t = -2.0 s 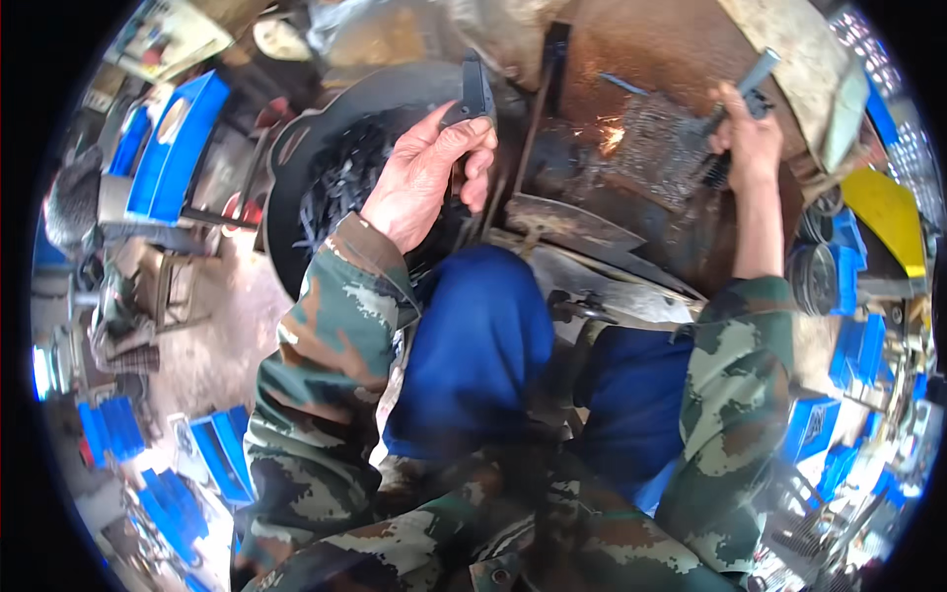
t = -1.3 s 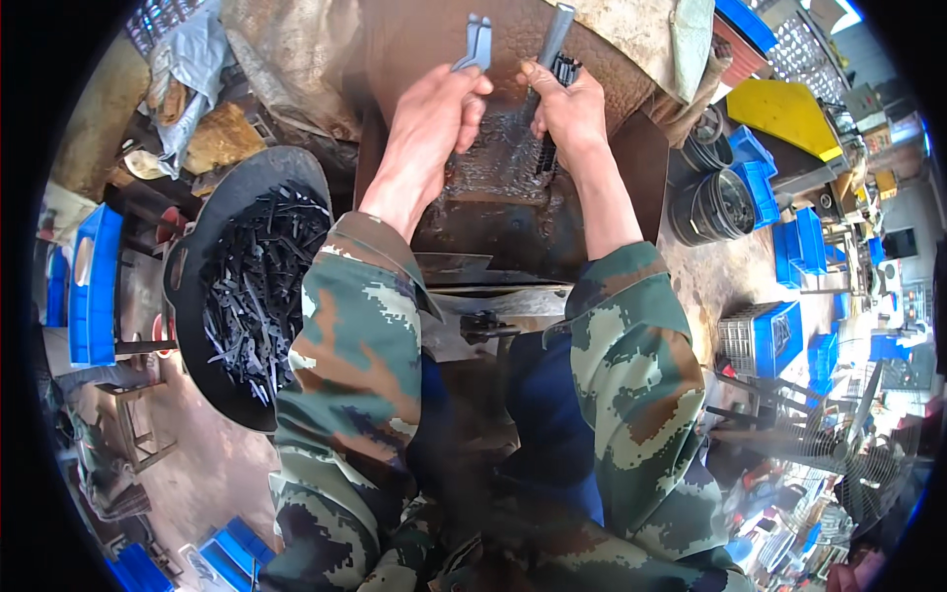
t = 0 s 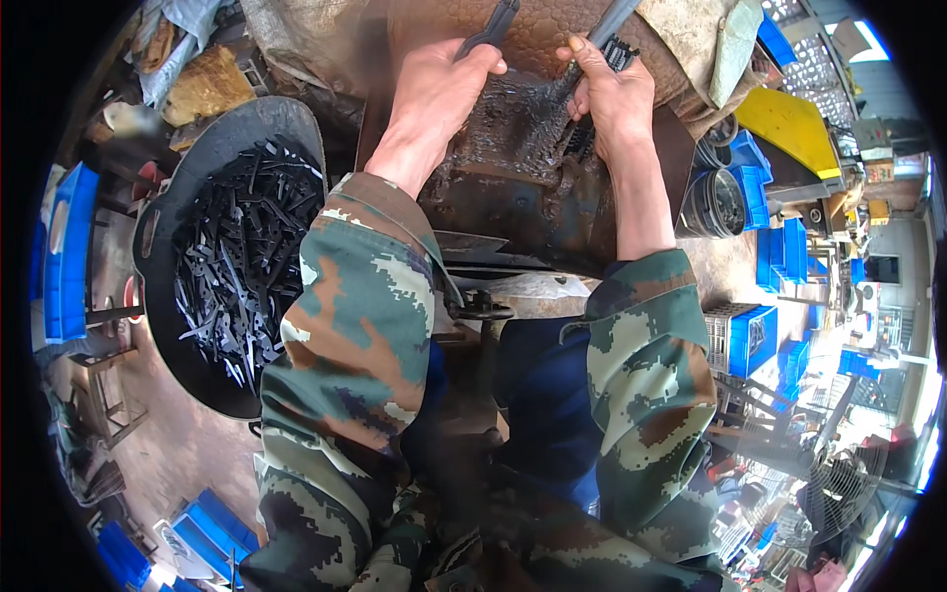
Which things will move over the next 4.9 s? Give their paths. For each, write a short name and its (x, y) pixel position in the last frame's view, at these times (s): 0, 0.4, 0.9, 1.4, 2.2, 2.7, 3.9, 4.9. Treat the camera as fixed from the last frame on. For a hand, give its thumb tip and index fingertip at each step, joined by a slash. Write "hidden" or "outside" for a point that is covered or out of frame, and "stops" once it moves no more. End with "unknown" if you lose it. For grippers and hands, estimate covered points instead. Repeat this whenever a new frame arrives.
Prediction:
hinged metal clamp plate with lever handle: (550, 98) (546, 97) (557, 146) (521, 249) (522, 249) (522, 249) (516, 249) (558, 96)
stacked bundle of dark metal blades: (595, 101) (589, 99) (607, 198) (536, 294) (597, 181) (625, 218) (536, 308) (606, 91)
small bunch of flat blade blanks: (485, 36) (482, 37) (478, 44) (488, 131) (532, 104) (487, 137) (466, 102) (510, 57)
single steel scissor blade: hidden hidden hidden hidden (564, 132) (600, 178) hidden hidden
left hand: (503, 57)/(504, 66) (502, 58)/(499, 69) (485, 67)/(472, 82) (478, 146)/(461, 137) (545, 132)/(542, 145) (473, 152)/(473, 159) (445, 114)/(440, 118) (501, 72)/(497, 70)
right hand: (573, 38)/(574, 46) (567, 35)/(568, 44) (555, 155)/(559, 144) (545, 310)/(516, 279) (582, 124)/(584, 129) (648, 151)/(625, 155) (521, 320)/(515, 292) (577, 38)/(578, 45)

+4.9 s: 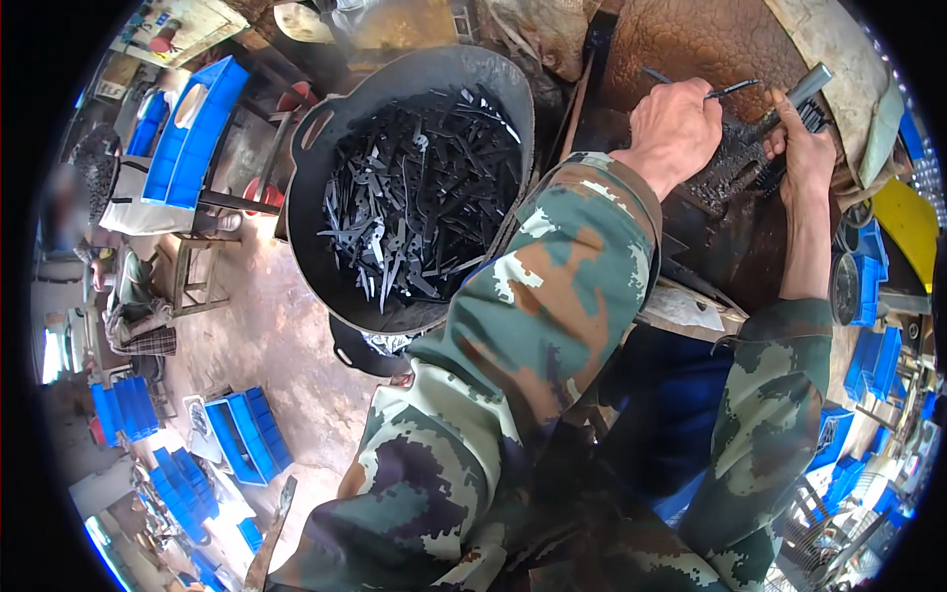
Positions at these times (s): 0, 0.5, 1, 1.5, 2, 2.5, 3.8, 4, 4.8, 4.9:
hinged metal clamp plate with lever handle: (747, 139) (742, 142) (746, 141) (743, 138) (738, 135) (741, 138) (723, 156) (727, 152) (745, 139) (745, 134)
small bunch of flat blade blanks: (722, 92) (554, 61) (404, 208) (352, 197) (478, 134) (750, 104) (809, 508) (855, 233) (680, 54) (682, 57)
left hand: (715, 102)/(707, 99) (554, 82)/(554, 87) (393, 225)/(412, 198) (365, 203)/(363, 201) (466, 148)/(485, 158) (735, 134)/(731, 149) (759, 535)/(782, 497) (834, 258)/(822, 255) (680, 76)/(681, 81) (683, 77)/(682, 84)
right hand: (772, 93)/(770, 99) (778, 94)/(768, 95) (779, 90)/(776, 107) (778, 88)/(776, 103) (766, 84)/(755, 86) (764, 84)/(756, 95) (753, 75)/(756, 94) (772, 89)/(774, 104) (764, 87)/(760, 95) (767, 89)/(759, 96)

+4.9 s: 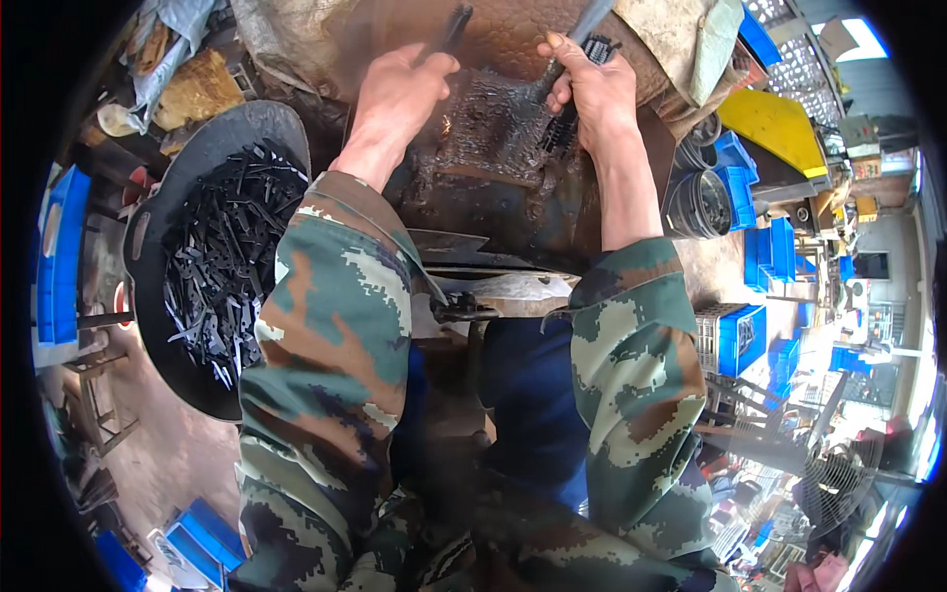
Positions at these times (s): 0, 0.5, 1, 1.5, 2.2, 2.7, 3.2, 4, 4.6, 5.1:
hinged metal clamp plate with lever handle: (533, 95) (532, 99) (533, 97) (543, 122) (510, 250) (516, 261) (516, 261) (516, 261) (510, 253) (550, 161)
stacked bundle of dark metal blades: (574, 98) (578, 96) (573, 98) (584, 144) (532, 291) (595, 195) (582, 192) (620, 222) (522, 308) (601, 202)
small bunch of flat blade blanks: (445, 38) (462, 37) (459, 44) (457, 40) (472, 143) (516, 103) (476, 95) (483, 142) (434, 98) (430, 60)
single steel scissor blade: hidden hidden hidden hidden hidden (539, 130) (545, 164) hidden hidden hidden
left hand: (447, 61)/(452, 67) (471, 58)/(468, 67) (462, 70)/(462, 77) (462, 63)/(459, 72) (459, 157)/(454, 155) (523, 130)/(524, 143) (468, 119)/(477, 127) (470, 150)/(473, 147) (427, 117)/(421, 123) (432, 75)/(429, 71)
right hand: (552, 38)/(547, 48) (554, 36)/(550, 51) (547, 39)/(548, 49) (554, 88)/(557, 99) (529, 306)/(511, 275) (601, 135)/(591, 138) (587, 132)/(577, 139) (630, 158)/(622, 160) (523, 319)/(499, 294) (548, 168)/(555, 154)

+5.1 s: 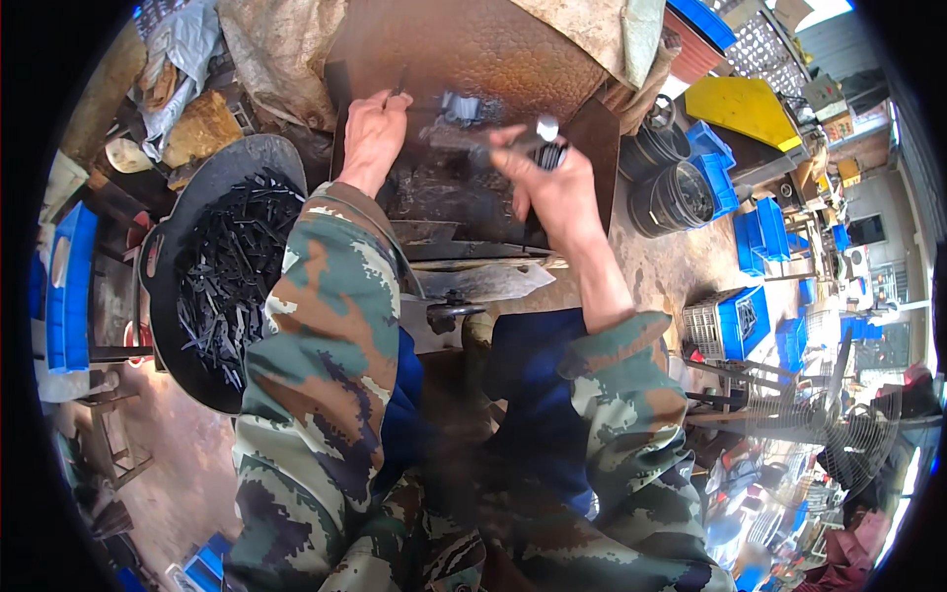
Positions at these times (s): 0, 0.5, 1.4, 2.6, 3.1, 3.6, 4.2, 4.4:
hinged metal clamp plate with lever handle: (491, 148) (482, 108) (475, 119) (469, 112) (480, 102) (504, 117) stops
stacked bundle of dark metal blades: (545, 178) (513, 106) (488, 121) (537, 87) (510, 110) (539, 131) (601, 203) (602, 220)
small bunch of flat blade blanks: (395, 89) (437, 59) (751, 433) (517, 97) (443, 87) (448, 91) hidden hidden
left hand: (397, 101)/(396, 99) (439, 82)/(455, 88) (658, 463)/(684, 405) (507, 115)/(517, 124) (450, 101)/(460, 106) (470, 85)/(492, 90) (629, 204)/(624, 184) (624, 198)/(616, 188)
right hand: (494, 156)/(500, 145) (487, 61)/(494, 70) (469, 62)/(483, 68) (499, 60)/(499, 67) (488, 65)/(496, 71) (560, 90)/(557, 88) (570, 238)/(572, 219) (565, 246)/(563, 228)

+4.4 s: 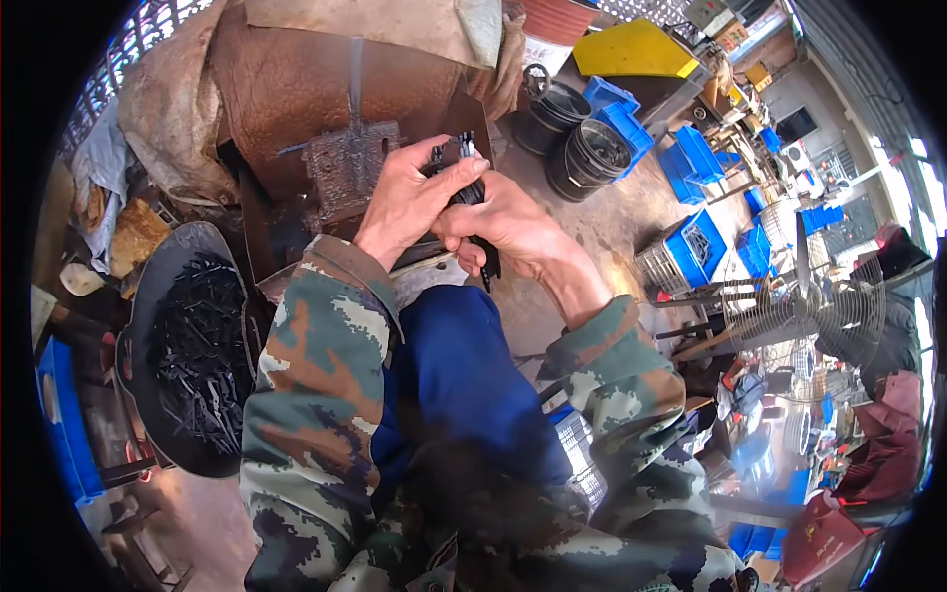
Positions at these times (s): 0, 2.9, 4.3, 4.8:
stacked bundle of dark metal blades: (471, 192) (630, 461) (619, 419) hidden
left hand: (481, 166)/(478, 161) (338, 144)/(347, 134) (345, 140)/(359, 137) (314, 133)/(323, 131)
right hand: (443, 227)/(440, 213) (630, 461)/(618, 466) (635, 421)/(638, 419) (465, 137)/(468, 137)

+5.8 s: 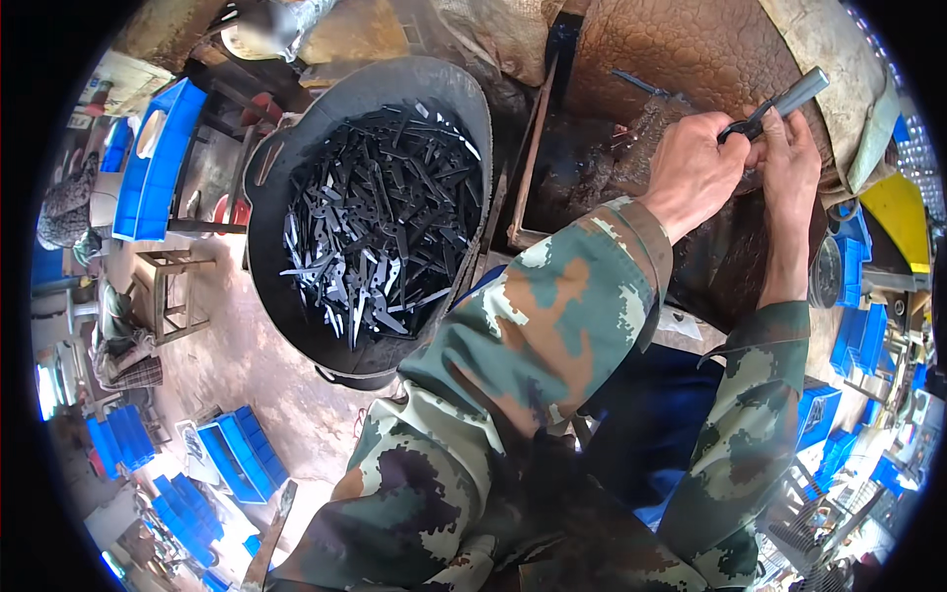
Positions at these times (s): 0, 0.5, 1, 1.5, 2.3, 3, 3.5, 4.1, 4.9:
hinged metal clamp plate with lever handle: (732, 133) (719, 128) (736, 267) (698, 338) (698, 338) (698, 338) (698, 338) (698, 338) (696, 320)
small bunch of flat blade blanks: (744, 123) (744, 117) (713, 115) (650, 169) (667, 157) (709, 194) (656, 148) (649, 186) (659, 117)
single steel scissor blade: hidden hidden hidden hidden (668, 204) (732, 217) (730, 242) (733, 256) hidden
left hand: (735, 137)/(734, 155) (738, 140)/(732, 149) (709, 146)/(702, 153) (638, 166)/(625, 155) (664, 176)/(657, 180) (708, 212)/(694, 221) (639, 151)/(640, 148) (627, 180)/(635, 174) (652, 135)/(633, 136)
right hand: (765, 108)/(758, 109) (757, 96)/(750, 93) (705, 274)/(710, 251) (702, 308)/(690, 287) (681, 237)/(677, 216) (742, 221)/(740, 206) (753, 224)/(743, 206) (742, 239)/(728, 221) (674, 330)/(680, 304)

